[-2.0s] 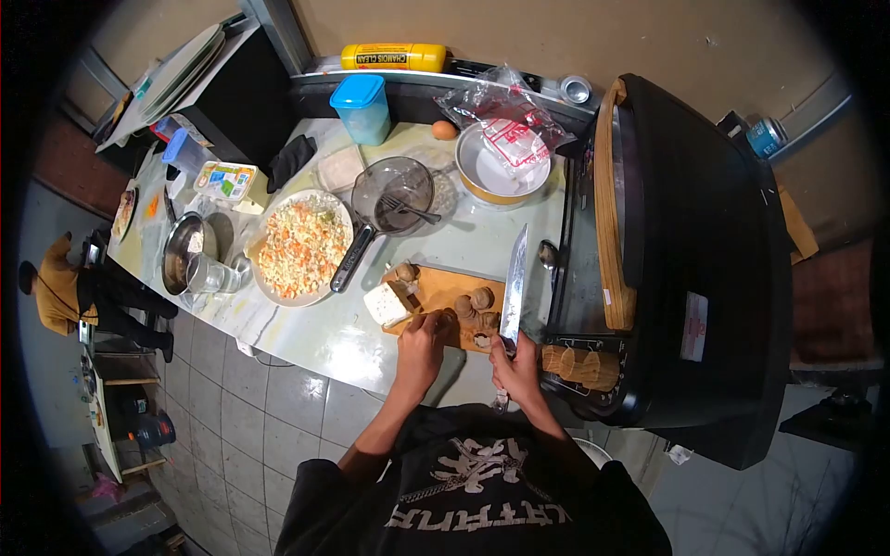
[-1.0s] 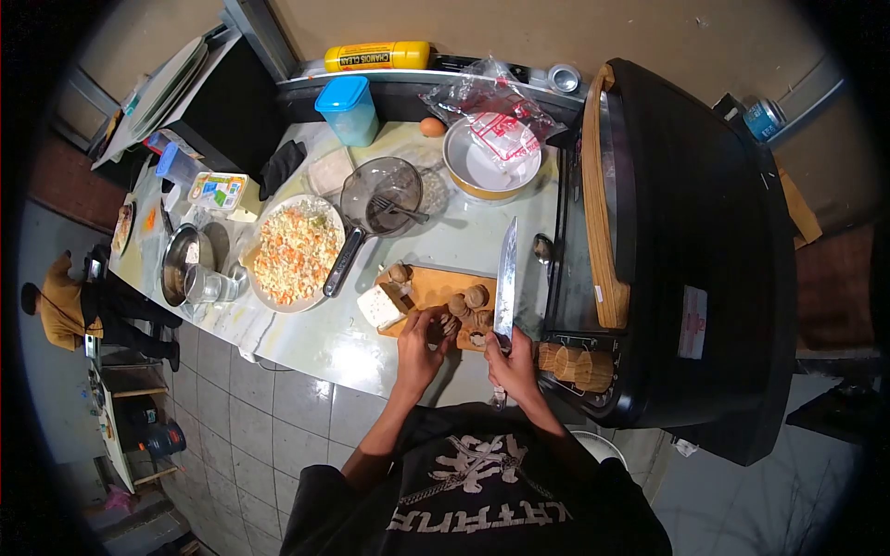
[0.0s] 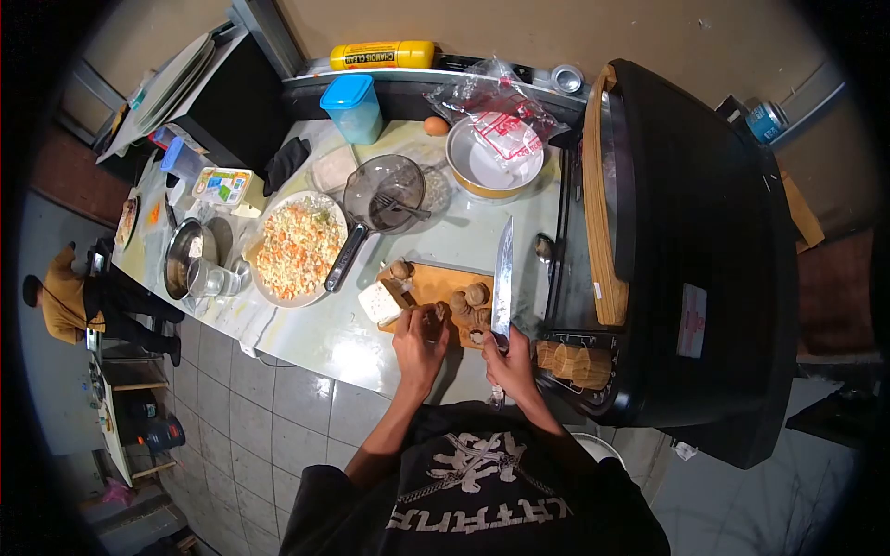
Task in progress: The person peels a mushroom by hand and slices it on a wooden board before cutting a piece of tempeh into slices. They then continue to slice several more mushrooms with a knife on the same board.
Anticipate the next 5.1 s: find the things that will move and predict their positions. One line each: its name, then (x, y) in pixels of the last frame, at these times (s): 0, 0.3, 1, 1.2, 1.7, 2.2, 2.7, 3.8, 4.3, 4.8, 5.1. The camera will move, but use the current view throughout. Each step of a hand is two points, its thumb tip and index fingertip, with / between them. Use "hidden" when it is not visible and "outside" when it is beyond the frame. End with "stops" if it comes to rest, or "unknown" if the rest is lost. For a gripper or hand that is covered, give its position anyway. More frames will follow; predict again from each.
large kitchen knife: (502, 296) (505, 297) (503, 298) (503, 297) (497, 297) (497, 297) (498, 298) (477, 302) (450, 290) (399, 272) (378, 269)
round brown mushroom: (400, 270) (400, 270) (400, 270) (400, 270) (400, 270) (400, 270) (400, 270) (406, 281) (413, 303) (367, 290) (346, 286)
left hand: (442, 327)/(430, 308) (447, 328)/(434, 309) (449, 333)/(434, 309) (449, 333)/(432, 309) (451, 336)/(429, 309) (451, 335)/(425, 306) (439, 337)/(421, 313) (421, 294)/(417, 271) (413, 313)/(410, 289) (364, 298)/(383, 272) (337, 292)/(363, 266)
right hand: (485, 334)/(487, 333) (488, 333)/(490, 332) (486, 337)/(487, 339) (485, 334)/(490, 336) (479, 334)/(483, 338) (480, 335)/(484, 336) (480, 334)/(483, 339) (465, 348)/(470, 352) (455, 347)/(451, 359) (391, 325)/(392, 334) (367, 324)/(371, 334)

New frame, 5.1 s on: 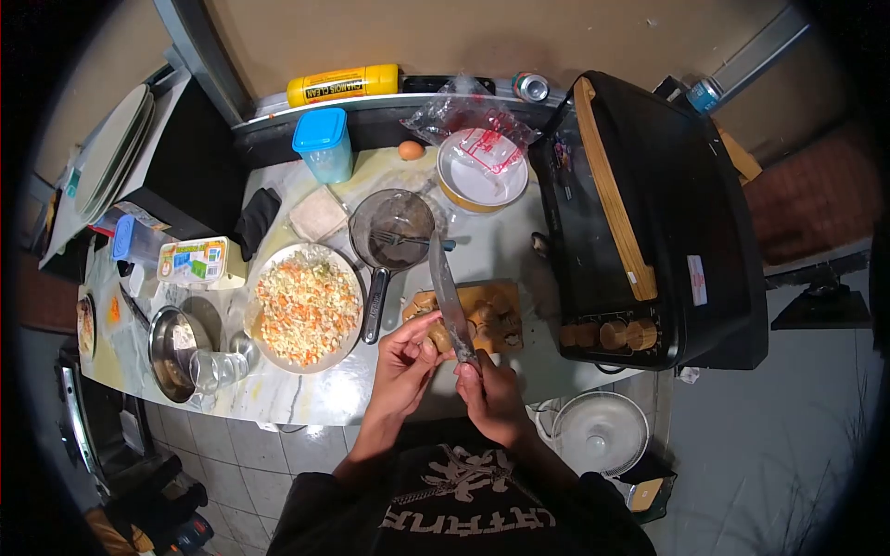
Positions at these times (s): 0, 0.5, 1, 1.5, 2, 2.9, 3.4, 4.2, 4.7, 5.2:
large kitchen knife: (451, 311) (468, 306) (475, 324) (465, 324) (458, 345) (474, 334) (478, 336) (475, 337) (484, 330) (499, 307)
round brown mushroom: (441, 338) (454, 336) (475, 356) (471, 357) (468, 368) (480, 355) (492, 359) (487, 347) (500, 350) (512, 335)
left hand: (431, 347)/(438, 313) (451, 343)/(446, 321) (478, 367)/(466, 329) (473, 365)/(460, 330) (472, 371)/(460, 345) (484, 362)/(478, 333) (506, 361)/(499, 332) (494, 360)/(488, 339) (498, 354)/(494, 321) (519, 345)/(508, 300)
right hand: (464, 364)/(461, 372) (481, 362)/(475, 368) (497, 370)/(492, 375) (489, 372)/(488, 367) (489, 382)/(492, 372) (492, 374)/(495, 363) (503, 377)/(503, 365) (510, 372)/(506, 356) (507, 372)/(506, 356) (509, 365)/(504, 351)

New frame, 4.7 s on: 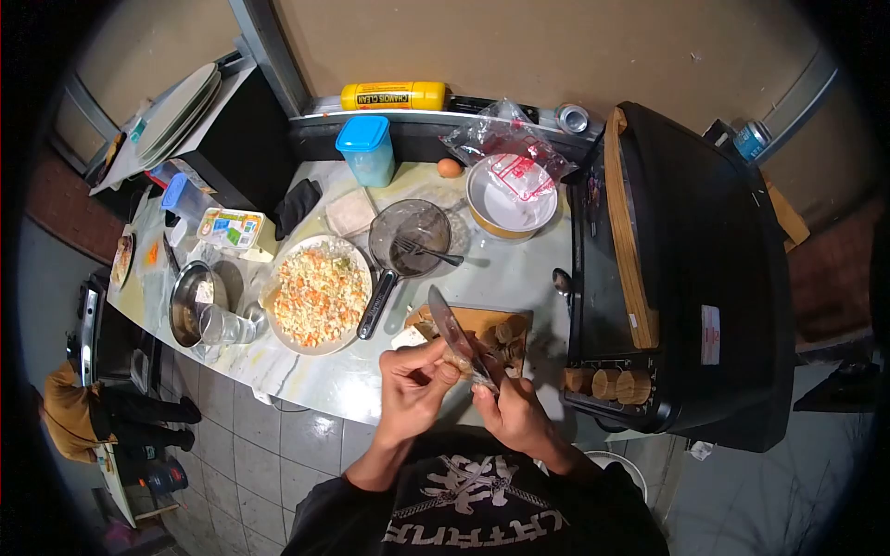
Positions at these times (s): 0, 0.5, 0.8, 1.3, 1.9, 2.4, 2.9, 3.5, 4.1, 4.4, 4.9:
large kitchen knife: (459, 343) (481, 325) (474, 334) (478, 335) (472, 341) (472, 336) (457, 333) (502, 319) (520, 312) stops
round brown mushroom: (458, 361) (470, 348) (467, 352) (471, 352) (467, 351) (464, 354) (466, 343) (437, 325) hidden hidden hidden
left hand: (452, 364)/(459, 331) (467, 356)/(478, 313) (467, 358)/(470, 330) (476, 371)/(486, 342) (469, 353)/(469, 353) (477, 353)/(497, 320) (474, 351)/(486, 316) (443, 328)/(445, 310) (475, 325)/(473, 303) (468, 333)/(469, 307) (456, 327)/(460, 326)
right hand: (472, 392)/(476, 377) (478, 386)/(478, 371) (477, 388)/(477, 362) (477, 389)/(481, 376) (479, 388)/(484, 375) (480, 387)/(485, 371) (479, 386)/(488, 367) (508, 368)/(505, 380) (525, 359)/(520, 374) stops

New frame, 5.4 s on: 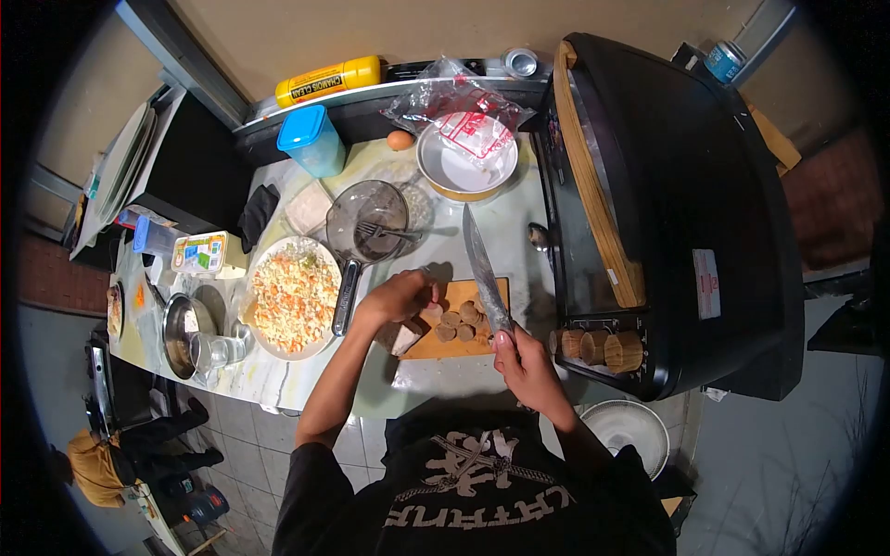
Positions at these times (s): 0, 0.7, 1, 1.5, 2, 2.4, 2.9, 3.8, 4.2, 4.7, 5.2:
large kitchen knife: (487, 282) (485, 281) (474, 290) (439, 297) (431, 300) (417, 315) (410, 326) (422, 333) (436, 326) (461, 290) (428, 301)
round brown mushroom: hidden hidden (416, 307) (421, 325) (426, 335) (420, 346) (418, 357) (424, 358) (436, 352) (437, 334) (423, 332)
brown mushroom half: (432, 313) (443, 295) hidden hidden hidden (436, 304) (436, 304) (436, 304) hidden hidden hidden
left hand: (428, 300)/(432, 300) (440, 293)/(438, 276) (422, 302)/(431, 278) (414, 326)/(419, 303) (422, 348)/(419, 309) (422, 353)/(416, 319) (425, 358)/(417, 329) (434, 361)/(427, 323) (421, 353)/(428, 327) (410, 340)/(429, 292) (420, 327)/(420, 305)
right hand: (499, 337)/(497, 345) (497, 336)/(497, 351) (488, 341)/(485, 355) (457, 361)/(455, 369) (447, 372)/(449, 363) (442, 377)/(444, 363) (443, 379)/(445, 367) (445, 380)/(451, 367) (451, 376)/(454, 350) (447, 367)/(449, 360) (449, 358)/(454, 350)

